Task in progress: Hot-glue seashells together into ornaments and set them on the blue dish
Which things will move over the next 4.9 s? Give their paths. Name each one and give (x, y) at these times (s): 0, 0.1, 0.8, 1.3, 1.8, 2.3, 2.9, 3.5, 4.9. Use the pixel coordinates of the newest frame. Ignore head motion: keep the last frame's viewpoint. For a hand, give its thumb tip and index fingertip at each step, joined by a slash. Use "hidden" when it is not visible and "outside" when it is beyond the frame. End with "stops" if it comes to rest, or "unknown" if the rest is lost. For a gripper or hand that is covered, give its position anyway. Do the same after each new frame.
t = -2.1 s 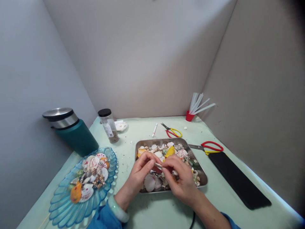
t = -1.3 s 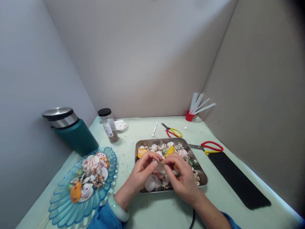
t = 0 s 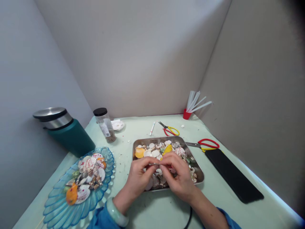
left hand: (158, 165)/(161, 166) (158, 165)/(160, 167) (159, 165)/(158, 168) (159, 167)/(155, 172) (158, 164)/(155, 166) (159, 166)/(155, 171) (159, 166)/(155, 170) (158, 166)/(157, 171) (155, 160)/(158, 159)

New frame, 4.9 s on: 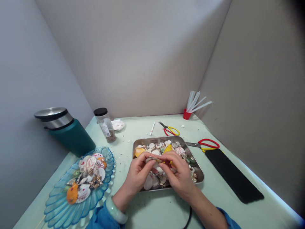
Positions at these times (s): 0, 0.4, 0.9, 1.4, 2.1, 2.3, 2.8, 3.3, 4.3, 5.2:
white seashell ornament: (153, 162) (154, 163) (154, 165) (153, 166) (153, 163) (153, 163) (153, 163) (145, 159) (142, 154) (142, 155)
yellow hot glue gun: (168, 149) (168, 149) (168, 149) (168, 149) (168, 149) (168, 149) (168, 149) (169, 159) (181, 148) (172, 165)
left hand: (155, 160)/(158, 159) (153, 159)/(158, 159) (152, 158)/(155, 160) (152, 158)/(155, 161) (156, 162)/(157, 162) (157, 163)/(158, 163) (158, 161)/(157, 160) (152, 156)/(151, 155) (146, 154)/(147, 151) (145, 155)/(147, 153)
right hand: (163, 163)/(160, 160) (163, 164)/(161, 163) (161, 166)/(159, 164) (161, 168)/(159, 167) (162, 165)/(160, 164) (162, 165)/(160, 166) (162, 162)/(159, 164) (171, 164)/(173, 157) (177, 154)/(172, 156) (166, 174)/(167, 175)

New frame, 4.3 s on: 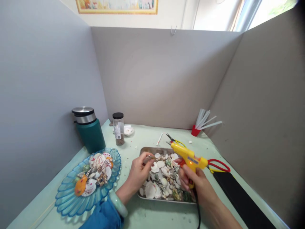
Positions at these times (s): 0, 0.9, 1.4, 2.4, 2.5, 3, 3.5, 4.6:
yellow hot glue gun: (189, 159) (178, 175) (175, 178) (171, 178) (172, 176) stops
right hand: (184, 165)/(178, 166) (171, 183)/(171, 186) (170, 182)/(169, 183) (171, 182)/(168, 183) (171, 181)/(170, 183) (168, 181)/(171, 183) (168, 181)/(170, 182) (169, 181)/(169, 181)

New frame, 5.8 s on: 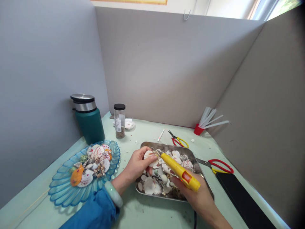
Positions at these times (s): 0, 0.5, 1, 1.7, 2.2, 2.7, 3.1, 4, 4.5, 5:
white seashell ornament: (151, 157) (150, 158) (157, 164) (160, 166) (159, 166) (158, 166) (158, 167) (159, 167) (161, 166) (161, 168)
yellow hot glue gun: (179, 170) (173, 169) (175, 158) stops
left hand: (158, 155)/(153, 157) (156, 154)/(153, 155) (162, 160)/(158, 159) (159, 153)/(164, 158) (158, 153)/(160, 158) (158, 153)/(160, 158) (158, 153)/(159, 159) (159, 153)/(160, 159) (161, 156)/(162, 159) (166, 160)/(163, 163)
right hand: (173, 176)/(174, 178) (183, 172)/(180, 167) (168, 161)/(169, 169) (169, 164)/(169, 174) (168, 166)/(168, 174) (167, 166)/(166, 164) (167, 168)/(164, 164) (167, 167)/(165, 166) (169, 165)/(166, 162) (169, 167)/(166, 162)

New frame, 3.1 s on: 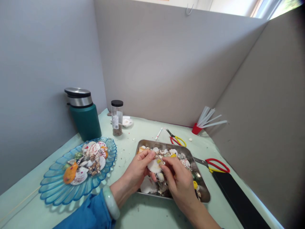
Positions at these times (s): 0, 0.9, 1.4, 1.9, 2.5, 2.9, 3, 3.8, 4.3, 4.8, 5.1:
white seashell ornament: (155, 165) (156, 165) (158, 165) (158, 167) (159, 168) (160, 167) (160, 167) stops
left hand: (156, 152)/(157, 157) (156, 152)/(158, 158) (159, 155)/(160, 157) (163, 159)/(160, 161) (164, 161)/(161, 162) (165, 162)/(162, 165) (165, 162)/(162, 165) (162, 158)/(161, 167) (163, 164)/(165, 167) stops
right hand: (164, 167)/(161, 162) (165, 166)/(162, 165) (166, 164)/(164, 160) (166, 166)/(163, 161) (168, 166)/(165, 162) (168, 167)/(166, 164) (168, 166)/(166, 163) (168, 169)/(165, 163) (170, 172)/(167, 167) stops

